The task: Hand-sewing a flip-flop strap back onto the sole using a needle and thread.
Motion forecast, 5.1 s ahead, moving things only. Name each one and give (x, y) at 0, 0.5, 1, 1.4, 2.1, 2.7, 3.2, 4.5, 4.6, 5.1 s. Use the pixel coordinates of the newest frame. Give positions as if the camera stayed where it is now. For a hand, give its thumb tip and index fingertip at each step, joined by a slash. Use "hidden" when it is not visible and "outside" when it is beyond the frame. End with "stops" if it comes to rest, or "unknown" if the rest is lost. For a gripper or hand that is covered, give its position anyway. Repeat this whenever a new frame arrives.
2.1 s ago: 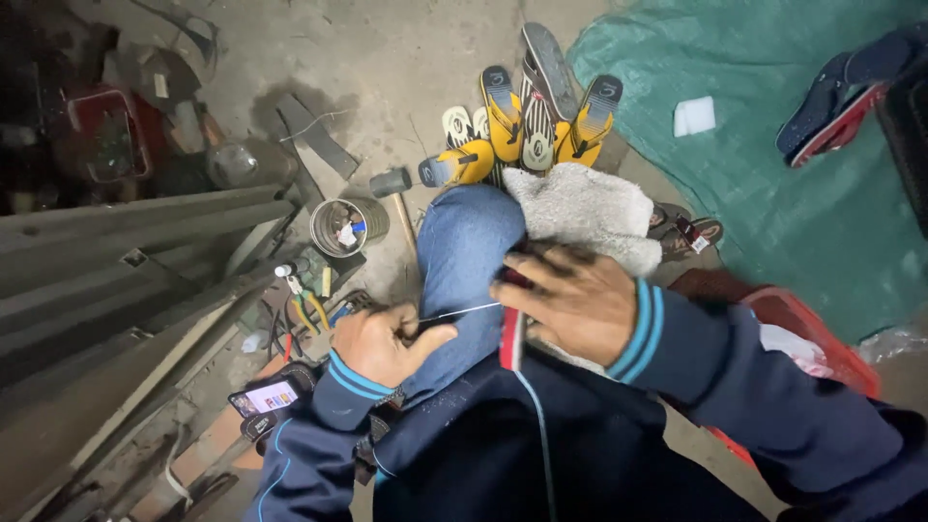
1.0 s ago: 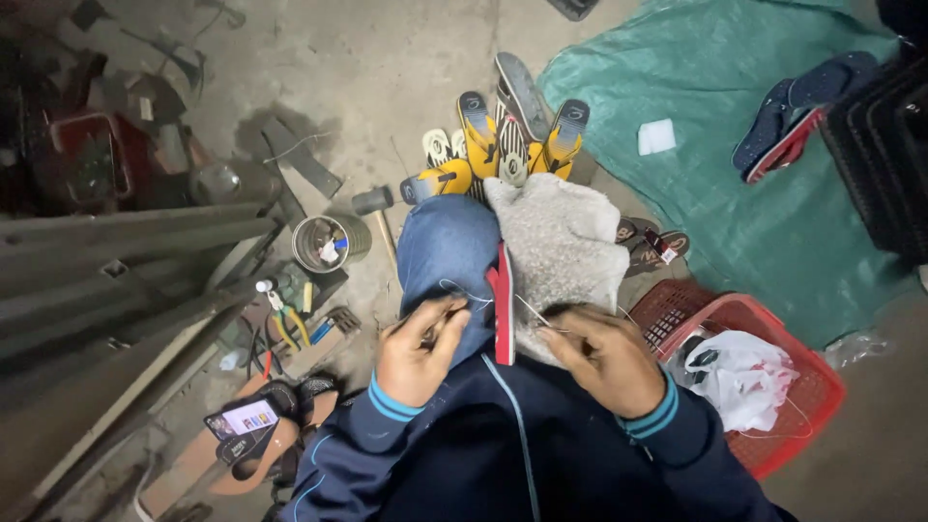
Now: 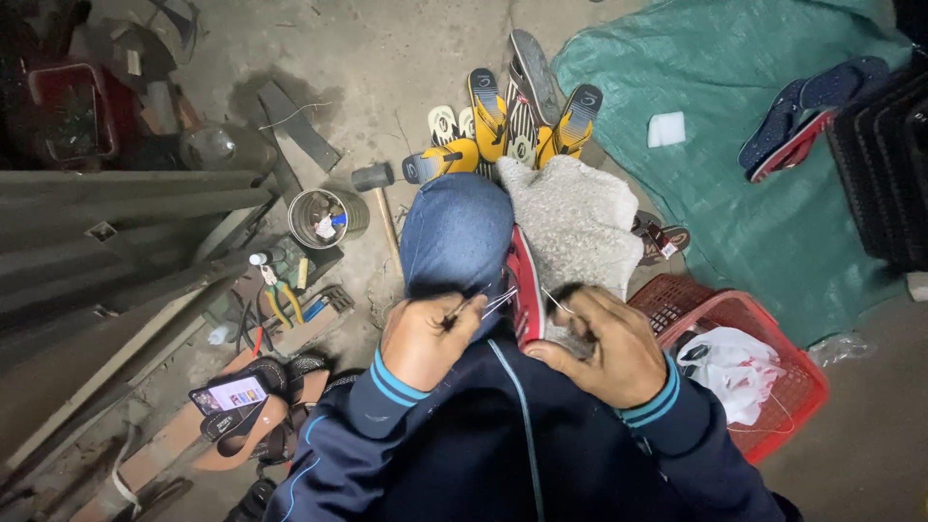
red flip-flop with black strap: (526, 286) (551, 277) (561, 282) (566, 278) (557, 273) (561, 266) (577, 265) (572, 267) stops
sewing awl needle: (467, 309) (508, 294) hidden hidden (548, 297) (521, 302) (554, 293) (558, 286) (560, 283) (495, 269)
white thread: (552, 300) (603, 293) (648, 279) (579, 295) (582, 295) (593, 279) (604, 264) stops
left hand: (483, 306)/(467, 343) (530, 292)/(532, 294) (546, 308)/(549, 310) (557, 307)/(562, 315) (555, 311)/(557, 304) (499, 343)/(501, 301) (534, 320)/(558, 299) (518, 303)/(557, 288) (521, 303)/(563, 288) (483, 295)/(497, 270)
right hand: (528, 348)/(560, 318) (581, 333)/(606, 324) (745, 267)/(733, 297) (598, 340)/(620, 273) (604, 308)/(608, 315) (612, 283)/(599, 298) (610, 277)/(606, 320) (554, 310)/(577, 297) (553, 307)/(577, 293) (529, 319)/(577, 283)

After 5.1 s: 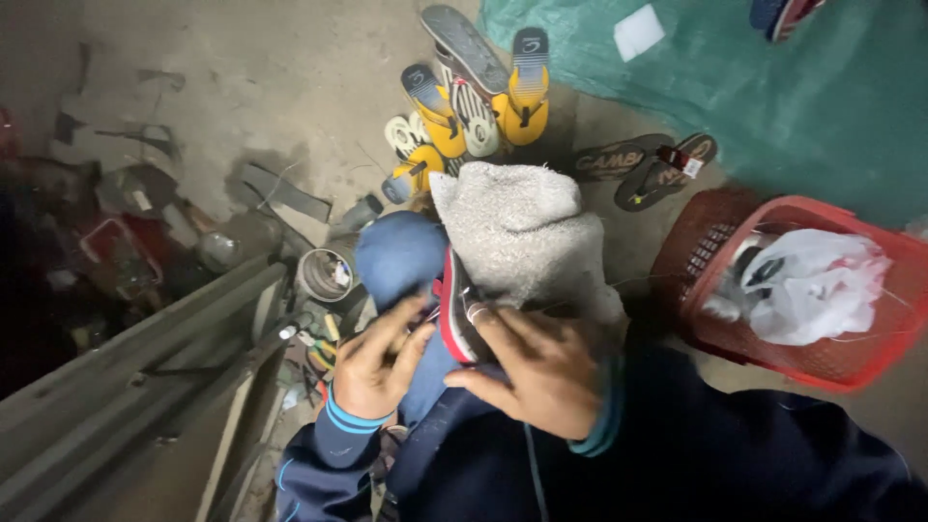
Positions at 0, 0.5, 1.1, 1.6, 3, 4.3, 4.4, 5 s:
red flip-flop with black strap: (457, 304) (449, 316) (447, 321) (447, 317) (440, 315) (460, 323) (463, 323) (471, 334)
sewing awl needle: (429, 312) hidden hidden hidden hidden (421, 328) (421, 329) (425, 334)
white thread: (467, 296) (467, 296) (439, 334) (507, 274) (417, 326) hidden hidden hidden
left hand: (427, 340)/(429, 314) (413, 337)/(428, 320) (423, 329)/(437, 323) (435, 332)/(431, 315) (428, 324)/(433, 319) (440, 330)/(409, 353) (433, 332)/(412, 345) (447, 341)/(406, 362)
right hand: (463, 357)/(496, 308) (486, 308)/(481, 287) (504, 385)/(505, 390) (584, 236)/(605, 211) (485, 336)/(467, 335) (489, 323)/(435, 303) (491, 317)/(446, 301) (483, 327)/(433, 307)

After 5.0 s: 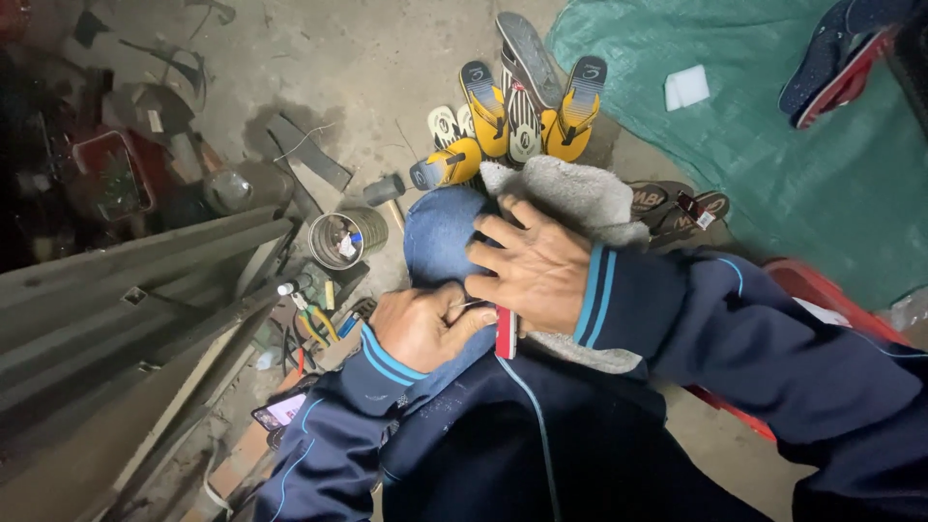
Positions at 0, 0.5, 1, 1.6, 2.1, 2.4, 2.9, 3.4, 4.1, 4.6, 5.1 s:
red flip-flop with black strap: (505, 316) (496, 309) (515, 293) (522, 289) (547, 276) (547, 283) (544, 285) (545, 273) (548, 266) (547, 267) (544, 277)
sewing awl needle: (467, 304) (410, 330) (454, 315) hidden hidden hidden hidden hidden (538, 301) (553, 295) (531, 294)
white thread: hidden (449, 310) (479, 303) (491, 300) (590, 308) (592, 295) (651, 288) (612, 316) hidden hidden (547, 293)
left hand: (489, 316)/(440, 328) (441, 331)/(392, 360) (471, 322)/(438, 348) (481, 318)/(486, 306) (522, 292)/(510, 301) (539, 305)/(538, 310) (536, 316)/(541, 300) (544, 300)/(552, 306) (516, 343)/(521, 303) (527, 328)/(542, 296) (493, 320)/(527, 304)
right hand: (515, 312)/(475, 280) (526, 336)/(491, 295) (582, 329)/(553, 321) (515, 367)/(540, 277) (573, 337)/(602, 312) (587, 320)/(614, 307) (771, 261)/(755, 292) (575, 344)/(583, 306) (599, 299)/(611, 296) (598, 301)/(611, 297) (552, 310)/(569, 302)

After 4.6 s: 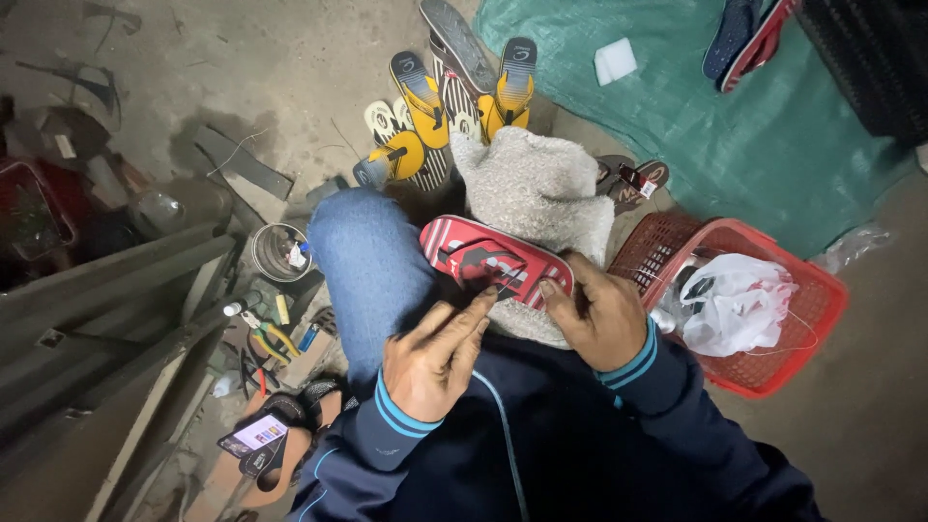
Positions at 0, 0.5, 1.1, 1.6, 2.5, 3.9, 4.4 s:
red flip-flop with black strap: (496, 261) (492, 272) (461, 286) (456, 292) (461, 292) (484, 266) (486, 266)
sewing awl needle: (500, 289) (477, 291) (434, 294) (417, 304) (389, 319) (439, 308) (459, 292)
white thread: hidden (487, 287) (487, 287) (487, 287) (423, 304) (521, 301) (530, 295)
left hand: (479, 325)/(489, 291) (442, 321)/(474, 301) (417, 313)/(444, 293) (410, 308)/(443, 293) (426, 331)/(380, 340) (449, 310)/(452, 305) (467, 285)/(466, 285)
right hand: (547, 289)/(559, 284) (501, 304)/(518, 294) (479, 323)/(500, 293) (493, 309)/(499, 306) (495, 296)/(476, 263) (505, 324)/(535, 310) (508, 319)/(535, 306)

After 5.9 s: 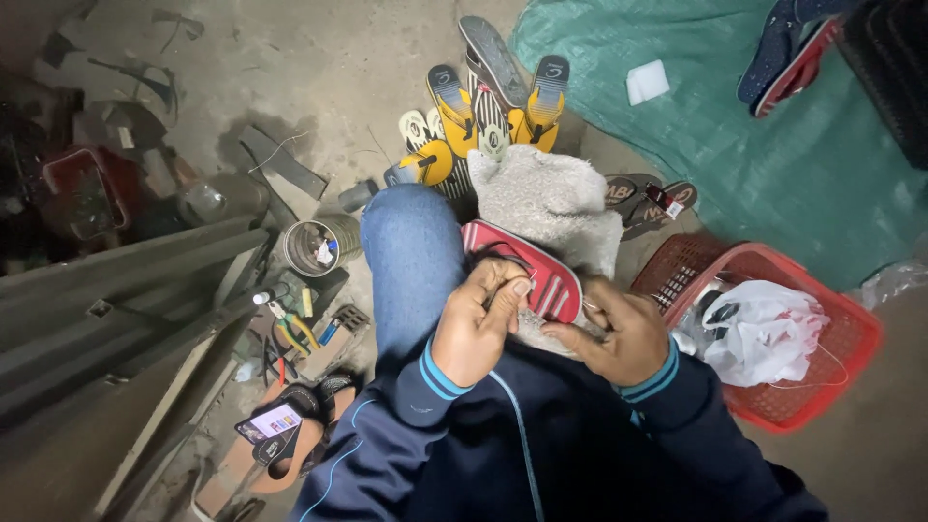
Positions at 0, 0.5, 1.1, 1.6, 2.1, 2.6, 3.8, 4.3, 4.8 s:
red flip-flop with black strap: (525, 270) (526, 263) (528, 260) (595, 272) (600, 287) (566, 277) (581, 274) (590, 292) (590, 301)
white thread: (592, 307) (593, 312) (607, 309) (591, 294) (574, 278) (557, 263) (592, 260) (542, 295) (532, 306)
blue lighter: hidden hidden hidden (330, 342) (330, 342) hidden (304, 280) (497, 297) (509, 306)
left hand: (526, 280)/(531, 295) (543, 287)/(541, 285) (347, 291)/(354, 294) (364, 360)/(367, 357) (347, 352)/(337, 348) (358, 344)/(352, 350) (312, 283)/(305, 281) (487, 283)/(510, 301) (501, 287)/(505, 315)
right hand: (545, 328)/(582, 318) (561, 314)/(570, 300) (571, 306)/(579, 294) (651, 307)/(670, 294) (598, 300)/(631, 290) (560, 299)/(572, 274) (592, 278)/(580, 288) (535, 327)/(541, 319) (528, 338)/(534, 333)

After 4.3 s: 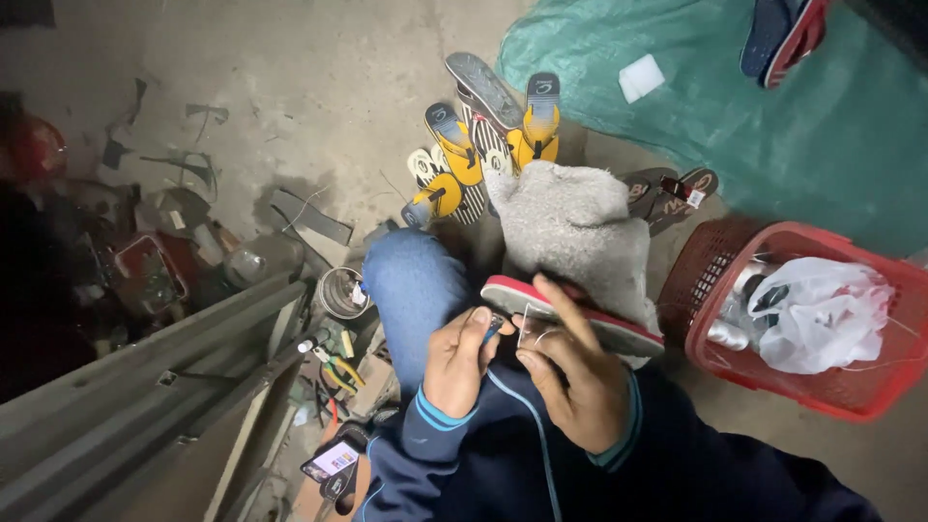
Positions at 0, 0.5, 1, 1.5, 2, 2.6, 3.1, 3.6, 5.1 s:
red flip-flop with black strap: (571, 318) (575, 326) (571, 328) (569, 330) (575, 321) (536, 272) (596, 272) (594, 277) (584, 266)
white thread: (525, 326) (518, 337) (514, 344) (516, 353) (550, 335) hidden hidden hidden hidden
blue lighter: (493, 329) (503, 337) (501, 334) (498, 333) (467, 318) (429, 340) (354, 337) hidden hidden
left hand: (482, 317)/(508, 331) (493, 320)/(503, 346) (489, 323)/(502, 347) (493, 326)/(506, 348) (523, 319)/(472, 298) (462, 332)/(450, 313) (402, 328)/(361, 305) (421, 388)/(413, 391) (405, 366)/(401, 358)
right hand: (522, 358)/(526, 349) (518, 369)/(523, 364) (518, 374)/(523, 369) (525, 373)/(527, 360) (552, 356)/(547, 343) (631, 316)/(598, 277) (648, 265)/(614, 217) (627, 270)/(602, 228) (620, 257)/(596, 246)

